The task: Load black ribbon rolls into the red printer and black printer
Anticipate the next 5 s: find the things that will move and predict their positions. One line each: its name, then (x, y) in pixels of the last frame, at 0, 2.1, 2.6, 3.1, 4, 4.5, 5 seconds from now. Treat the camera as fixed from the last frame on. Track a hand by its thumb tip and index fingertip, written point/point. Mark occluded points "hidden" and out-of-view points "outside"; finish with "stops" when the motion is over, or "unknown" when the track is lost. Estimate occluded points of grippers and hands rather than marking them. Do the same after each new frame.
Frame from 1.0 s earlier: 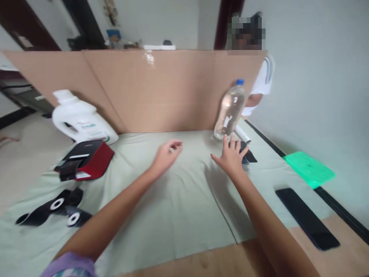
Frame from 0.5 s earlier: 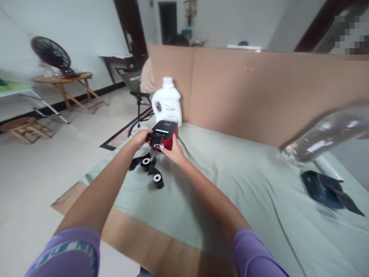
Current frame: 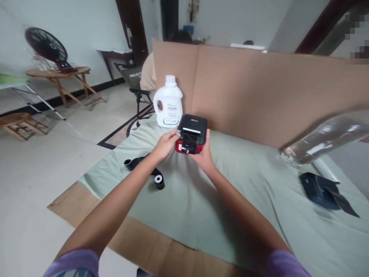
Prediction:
red printer with black lid: (192, 134) (243, 180) (243, 182) (242, 182) (242, 179) stops
black ribbon roll with white core: hidden hidden (235, 181) (234, 179) (158, 168) (145, 139) (146, 145)
left hand: (182, 133)/(183, 128) (225, 180)/(215, 180) (226, 177)/(218, 178) (237, 182)/(237, 179) (165, 163)/(160, 165) (148, 137)/(145, 136) (147, 147)/(143, 139)

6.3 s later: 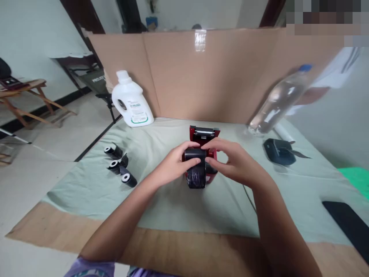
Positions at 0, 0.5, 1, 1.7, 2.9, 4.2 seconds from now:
red printer with black lid: (204, 152) (204, 154) (203, 154) (203, 158) (204, 160) (139, 129)
thin black ribbon roll with hollow core: (195, 155) (202, 150) (200, 155) hidden hidden hidden
left hand: (200, 161)/(200, 148) (196, 176)/(198, 157) (199, 175)/(202, 164) (201, 175)/(203, 169) (191, 157)/(187, 159) (127, 128)/(130, 129)
right hand: (210, 158)/(203, 154) (210, 154)/(205, 153) (206, 155)/(205, 156) (217, 145)/(216, 148) (219, 161)/(217, 151) (139, 139)/(142, 124)

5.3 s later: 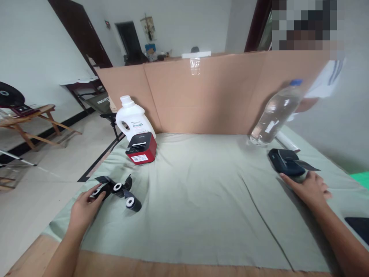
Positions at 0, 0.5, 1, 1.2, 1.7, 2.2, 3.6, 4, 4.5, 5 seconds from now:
small black printer: (287, 164) (257, 160) (229, 157) (208, 164) (202, 169) (203, 171) stops
left hand: (106, 192)/(100, 186) (162, 201)/(168, 194) (221, 242)/(225, 214) (220, 240)/(224, 217) (216, 237)/(224, 216) (196, 191)/(201, 189) (191, 176)/(193, 165) (191, 176)/(194, 164) (191, 172)/(194, 163) (192, 167)/(195, 157)

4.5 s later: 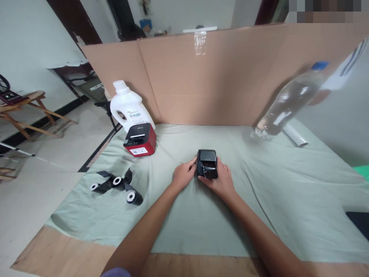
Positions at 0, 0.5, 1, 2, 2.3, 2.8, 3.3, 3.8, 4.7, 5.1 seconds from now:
black ribbon roll with white core: (134, 198) (134, 198) (134, 198) (134, 198) (134, 198) (134, 198) (134, 198) (133, 197) (185, 164) (200, 164)
black ribbon roll with white core: hidden (210, 161) (210, 161) (89, 208) (85, 229) (96, 228) (99, 218) (101, 216) stops
left hand: (194, 165)/(196, 156) (195, 160)/(197, 150) (201, 153)/(205, 152) (98, 205)/(90, 209) (95, 227)/(87, 227) (97, 221)/(91, 222) (106, 212)/(96, 217) (129, 201)/(121, 194) (189, 171)/(192, 167) (202, 171)/(206, 147)
right hand: (200, 176)/(212, 159) (200, 174)/(213, 158) (201, 175)/(213, 159) (199, 174)/(212, 163) (198, 174)/(211, 163) (198, 174)/(211, 162) (198, 175)/(212, 162) (199, 175)/(211, 161) (213, 167)/(212, 154) (206, 169)/(199, 167)

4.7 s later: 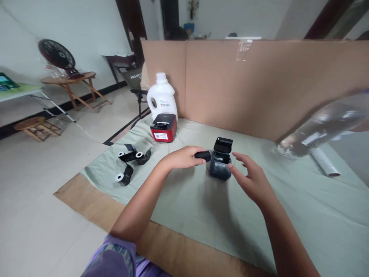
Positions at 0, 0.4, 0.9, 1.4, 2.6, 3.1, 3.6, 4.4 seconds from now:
small black printer: (221, 160) (221, 160) (221, 160) (223, 159) (223, 160) (221, 167) stops
black ribbon roll with white core: (202, 155) (217, 158) (225, 156) (225, 154) (224, 156) hidden hidden hidden
left hand: (206, 161)/(208, 160) (217, 165)/(226, 145) (222, 159)/(220, 146) (225, 172)/(217, 153) (222, 172)/(219, 168) (221, 183)/(219, 182) (221, 184)/(219, 184) (217, 159)/(215, 149)
right hand: (229, 164)/(230, 154) (222, 163)/(215, 161) (226, 159)/(220, 155) (228, 156)/(223, 152) (229, 150)/(233, 141) (231, 159)/(227, 155) (230, 161)/(227, 158) (227, 162)/(225, 152)

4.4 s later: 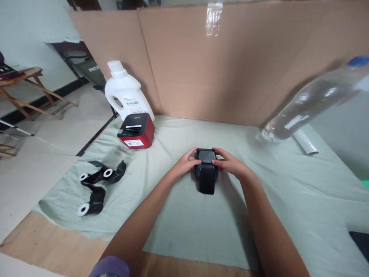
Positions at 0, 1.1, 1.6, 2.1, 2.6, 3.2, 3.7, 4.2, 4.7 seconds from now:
red printer with black lid: (137, 131) (137, 131) (137, 131) (137, 131) (137, 131) (137, 131) (136, 130) (180, 139) (210, 159)
small black printer: (206, 166) (206, 166) (221, 163) (295, 159) (290, 161) (294, 160) stops
left hand: (201, 160)/(199, 147) (203, 160)/(198, 150) (222, 151)/(217, 148) (300, 149)/(291, 144) unknown
right hand: (212, 160)/(209, 149) (214, 161)/(210, 154) (221, 176)/(227, 160) (293, 172)/(302, 159) (293, 173)/(297, 160) (278, 157)/(276, 142) unknown

